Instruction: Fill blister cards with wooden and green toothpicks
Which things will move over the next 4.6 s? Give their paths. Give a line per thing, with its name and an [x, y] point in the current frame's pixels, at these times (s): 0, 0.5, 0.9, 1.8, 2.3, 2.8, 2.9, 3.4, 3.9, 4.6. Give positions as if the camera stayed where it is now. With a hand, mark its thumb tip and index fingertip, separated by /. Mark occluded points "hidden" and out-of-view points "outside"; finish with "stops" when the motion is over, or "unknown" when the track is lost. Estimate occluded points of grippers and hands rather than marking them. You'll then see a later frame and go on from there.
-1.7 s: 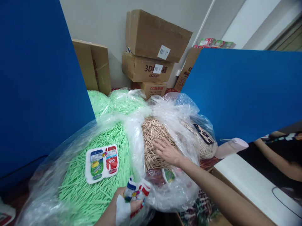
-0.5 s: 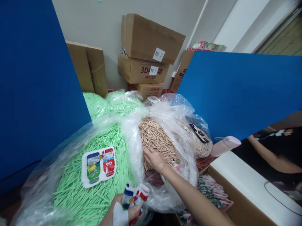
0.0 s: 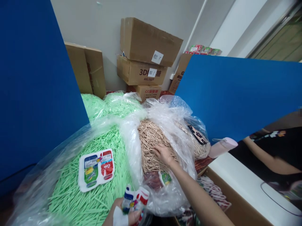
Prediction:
printed twin-can blister card: [135, 202] [134, 204] [132, 205] [133, 205] [135, 206] [135, 206] [136, 206] [136, 206] [136, 207] [136, 208]
left hand: [142, 212]/[137, 215] [140, 214]/[135, 219] [138, 212]/[133, 218] [137, 212]/[135, 216] [138, 219]/[136, 216] [140, 207]/[141, 200] [141, 208]/[142, 199] [139, 214]/[136, 217] [141, 214]/[139, 219] [139, 212]/[139, 208]
right hand: [154, 149]/[152, 149] [162, 154]/[160, 153] [154, 150]/[148, 149] [148, 155]/[145, 156] [164, 161]/[163, 156] [162, 165]/[163, 162] [162, 165]/[162, 162] [158, 167]/[157, 168] [154, 167]/[153, 167] [164, 161]/[161, 160]

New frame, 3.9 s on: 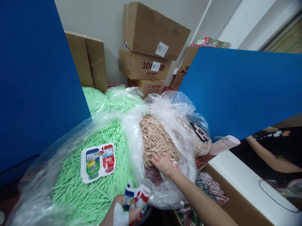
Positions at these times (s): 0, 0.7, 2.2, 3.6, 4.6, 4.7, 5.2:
printed twin-can blister card: [136, 200] [137, 201] [153, 157] [131, 173] [131, 179] stops
bunch of wooden toothpicks: hidden [164, 158] [163, 177] [159, 151] [160, 157] [156, 158] [139, 162]
left hand: [141, 206]/[139, 211] [139, 204]/[140, 201] [159, 154]/[158, 152] [135, 176]/[130, 179] [133, 182]/[127, 189] [133, 182]/[127, 189] [130, 181]/[125, 186]
right hand: [155, 162]/[154, 162] [165, 157]/[162, 156] [157, 168]/[154, 171] [156, 150]/[152, 152] [158, 156]/[153, 156] [155, 157]/[149, 157] [140, 173]/[139, 153]

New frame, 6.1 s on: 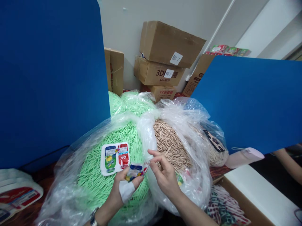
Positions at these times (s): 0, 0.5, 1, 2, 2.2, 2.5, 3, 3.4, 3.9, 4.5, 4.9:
printed twin-can blister card: [136, 173] [135, 178] [124, 177] [101, 174] [100, 172] [100, 173] [90, 177] [76, 193] [76, 193] [91, 164] [113, 161]
bunch of green toothpicks: hidden hidden hidden hidden hidden hidden hidden hidden hidden [120, 192] [123, 198]
left hand: [142, 176]/[140, 172] [138, 175]/[137, 172] [127, 180]/[126, 187] [100, 183]/[100, 182] [98, 181]/[99, 181] [98, 178]/[99, 179] [89, 183]/[93, 176] [76, 200]/[80, 191] [76, 199]/[82, 190] [95, 166]/[90, 174] [115, 166]/[106, 177]
right hand: [152, 161]/[152, 163] [145, 169]/[141, 164] [123, 172]/[131, 174] [120, 195]/[131, 187] [126, 189]/[131, 188] [131, 190]/[131, 191] [126, 185]/[126, 185] [125, 190]/[116, 187] [119, 188]/[118, 188] [115, 194]/[121, 197] [116, 199]/[116, 201]

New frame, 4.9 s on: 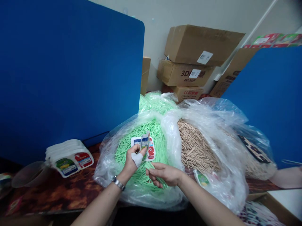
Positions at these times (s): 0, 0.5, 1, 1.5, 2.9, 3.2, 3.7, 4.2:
printed twin-can blister card: [145, 144] [150, 156] [148, 157] [148, 155] [110, 134] stops
bunch of green toothpicks: [155, 173] [174, 138] [158, 147] hidden hidden hidden hidden hidden
left hand: [146, 148]/[140, 155] [149, 165]/[145, 169] [149, 163]/[147, 167] [148, 160]/[148, 162] [111, 132]/[109, 131] [108, 133]/[103, 134] [115, 167]/[114, 167] [131, 183]/[131, 179]
right hand: [150, 170]/[148, 174] [176, 132]/[170, 134] [157, 146]/[151, 144] [156, 147]/[150, 147] [149, 155]/[147, 150] [150, 147]/[149, 142] [147, 145]/[146, 139] [147, 138]/[148, 135]

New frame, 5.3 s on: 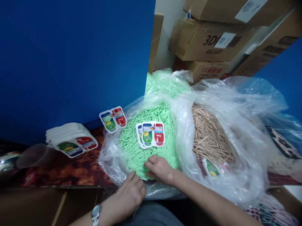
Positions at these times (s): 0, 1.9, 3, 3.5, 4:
left hand: [138, 191]/[143, 195] [138, 209]/[144, 192] [147, 153]/[147, 147] [149, 134]/[131, 120] unknown
right hand: [147, 176]/[147, 170] [137, 172]/[131, 168] [160, 122]/[160, 120] [167, 118]/[163, 117] [164, 128]/[161, 128]

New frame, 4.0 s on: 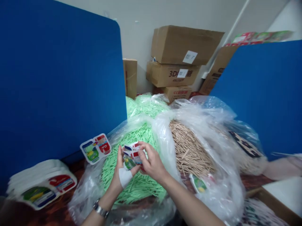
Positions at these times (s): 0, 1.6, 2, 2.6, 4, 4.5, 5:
printed twin-can blister card: [133, 157] hidden [146, 187] [147, 189] [170, 165] [166, 171] [162, 169]
bunch of wooden toothpicks: hidden hidden hidden [186, 157] [195, 151] [191, 154] [172, 162]
right hand: [141, 150]/[139, 151] [192, 156]/[187, 154] [188, 157]/[186, 156] [190, 160]/[187, 158] [195, 150]/[187, 150] [186, 154]/[180, 154] [173, 166]/[169, 148]

